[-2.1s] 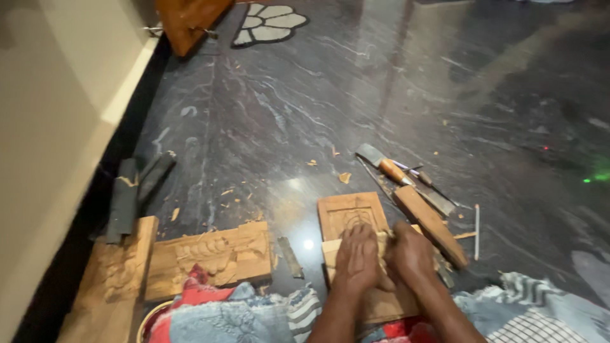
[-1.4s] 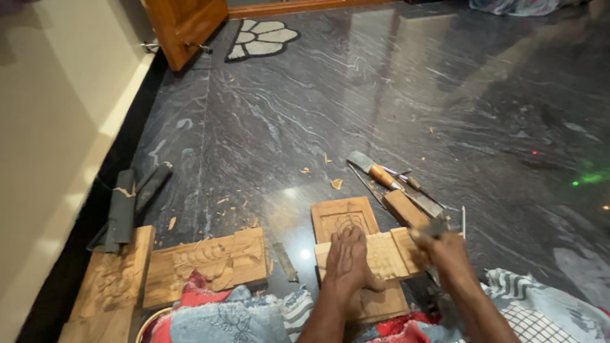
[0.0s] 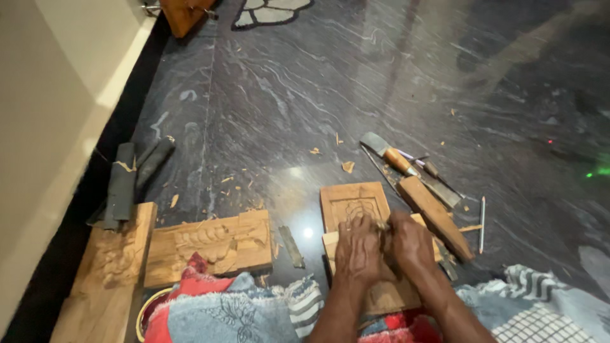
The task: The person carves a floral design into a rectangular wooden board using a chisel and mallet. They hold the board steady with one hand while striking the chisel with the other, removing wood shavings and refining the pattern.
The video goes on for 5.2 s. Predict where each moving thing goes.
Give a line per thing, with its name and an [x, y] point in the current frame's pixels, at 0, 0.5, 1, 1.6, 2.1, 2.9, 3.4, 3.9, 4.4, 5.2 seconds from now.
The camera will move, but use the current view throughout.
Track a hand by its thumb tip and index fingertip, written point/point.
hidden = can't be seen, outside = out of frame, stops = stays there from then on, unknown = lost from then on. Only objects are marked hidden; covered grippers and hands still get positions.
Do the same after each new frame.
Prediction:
small folded piece of sandpaper: [385, 231] [401, 244] [387, 229] [399, 248] [385, 231] [385, 222] [440, 224] [401, 232] [387, 229] [402, 248]
left hand: [398, 285]/[379, 237] [385, 247]/[381, 234] [394, 284]/[379, 239] [384, 249]/[380, 232] [392, 281]/[379, 243] [396, 282]/[383, 231] [398, 285]/[380, 234] [397, 281]/[381, 235] [395, 286]/[384, 243] [383, 248]/[380, 240]
right hand: [392, 235]/[398, 231] [392, 237]/[398, 234] [391, 230]/[394, 227] [391, 242]/[396, 240] [394, 231]/[395, 233] [388, 221]/[390, 216] [424, 226]/[423, 234] [396, 236]/[404, 236] [393, 234]/[399, 234] [396, 243]/[402, 244]

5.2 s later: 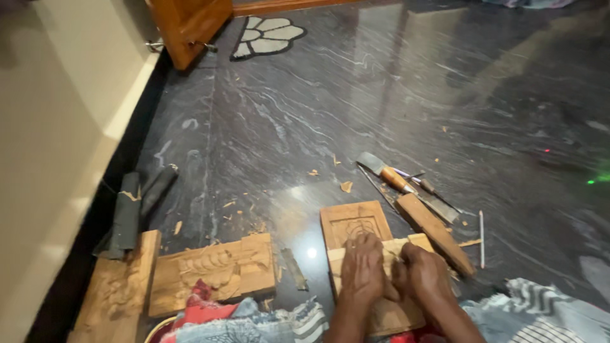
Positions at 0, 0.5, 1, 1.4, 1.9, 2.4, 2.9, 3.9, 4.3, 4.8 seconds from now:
small folded piece of sandpaper: [399, 260] [387, 245] [389, 240] [391, 245] [433, 240] [436, 238] [434, 247] [415, 255] [415, 244] [420, 229]
left hand: [381, 260]/[378, 252] [396, 270]/[385, 255] [388, 253]/[381, 255] [386, 254]/[383, 253] [401, 298]/[380, 249] [398, 296]/[382, 248] [399, 297]/[378, 243] [400, 294]/[377, 237] [399, 290]/[380, 239] [399, 297]/[379, 247]
right hand: [394, 255]/[400, 256] [393, 245]/[396, 245] [398, 233]/[393, 234] [394, 247]/[400, 246] [417, 249]/[419, 250] [425, 244]/[430, 245] [413, 248]/[421, 241] [411, 257]/[411, 255] [423, 242]/[412, 235] [429, 236]/[426, 235]

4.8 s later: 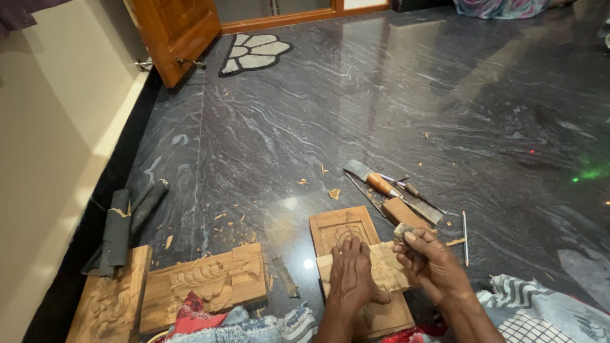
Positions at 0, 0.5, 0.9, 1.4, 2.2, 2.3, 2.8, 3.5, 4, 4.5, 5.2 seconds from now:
small folded piece of sandpaper: [403, 232] [394, 237] [390, 245] [381, 251] [377, 257] [376, 256] [378, 251] [376, 255] [375, 253] [381, 264] [381, 256]
left hand: [388, 300]/[366, 251] [388, 298]/[366, 247] [387, 297]/[363, 246] [388, 301]/[365, 251] [361, 253]/[362, 243] [363, 255]/[363, 245] [370, 262]/[367, 253] [371, 256]/[366, 235] [370, 262]/[367, 252] [370, 257]/[368, 249] [376, 257]/[372, 250]
right hand: [412, 238]/[409, 237] [400, 241]/[396, 241] [393, 250]/[394, 244] [386, 253]/[379, 243] [381, 264]/[382, 256] [380, 264]/[379, 255] [380, 258]/[382, 255] [381, 261]/[382, 258] [382, 261]/[383, 260] [383, 267]/[382, 261] [386, 252]/[385, 261]

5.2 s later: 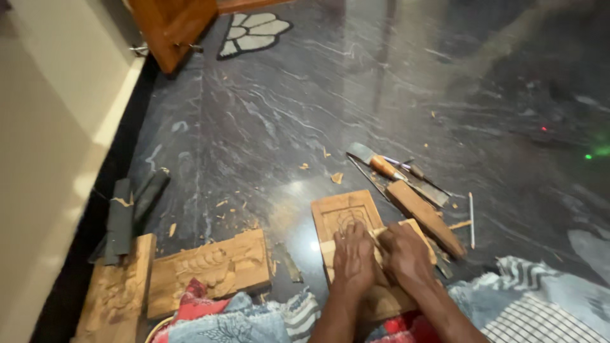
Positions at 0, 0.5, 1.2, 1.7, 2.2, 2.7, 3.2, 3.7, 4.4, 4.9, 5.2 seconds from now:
left hand: [372, 242]/[369, 236] [368, 250]/[362, 228] [371, 242]/[369, 228] [365, 255]/[362, 250] [367, 248]/[363, 226] [367, 251]/[362, 236] [365, 248]/[361, 235] [370, 250]/[364, 238] [367, 249]/[366, 235] [369, 250]/[365, 237] [377, 247]/[366, 237]
right hand: [383, 237]/[382, 246] [380, 245]/[381, 243] [380, 251]/[379, 244] [380, 249]/[378, 248] [379, 251]/[378, 247] [377, 247]/[380, 245] stops

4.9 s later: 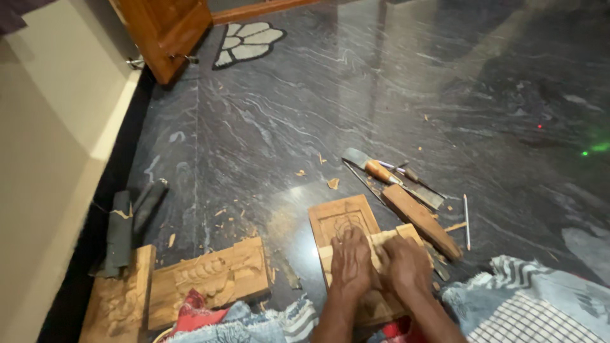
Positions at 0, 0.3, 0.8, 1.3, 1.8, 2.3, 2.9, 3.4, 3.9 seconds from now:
small folded piece of sandpaper: [380, 252] [381, 250] [369, 237] [378, 252] [402, 240] [424, 229] [408, 229] [381, 243] [373, 232]
left hand: [366, 251]/[362, 238] [374, 248]/[363, 238] [366, 251]/[366, 246] [372, 248]/[368, 246] [382, 279]/[361, 236] [387, 281]/[359, 231] [388, 284]/[357, 231] [379, 281]/[364, 234] [383, 276]/[364, 236]
right hand: [376, 244]/[382, 247] [377, 244]/[382, 244] [377, 247]/[378, 245] [374, 253]/[375, 248] [378, 225]/[380, 225] [418, 225]/[413, 231] [408, 230]/[405, 236] [380, 243]/[384, 240] [375, 234]/[383, 235]

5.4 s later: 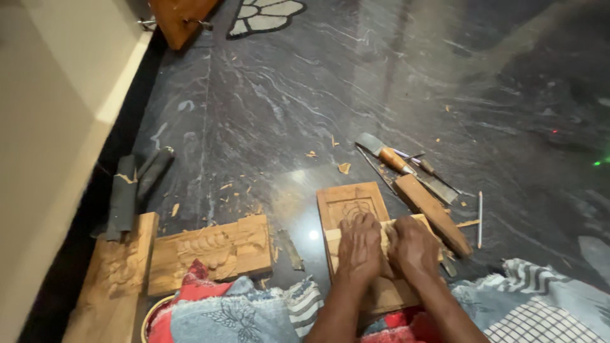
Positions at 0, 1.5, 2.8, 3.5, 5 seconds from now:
small folded piece of sandpaper: [391, 232] [390, 245] [389, 239] [425, 231] [412, 228]
left hand: [382, 236]/[380, 234] [374, 237]/[372, 232] [375, 235]/[374, 234] [396, 276]/[373, 231] [394, 279]/[370, 221]
right hand: [392, 233]/[401, 236] [385, 234]/[394, 233] [391, 235]/[395, 236] [419, 232]/[421, 239] [402, 226]/[407, 229]

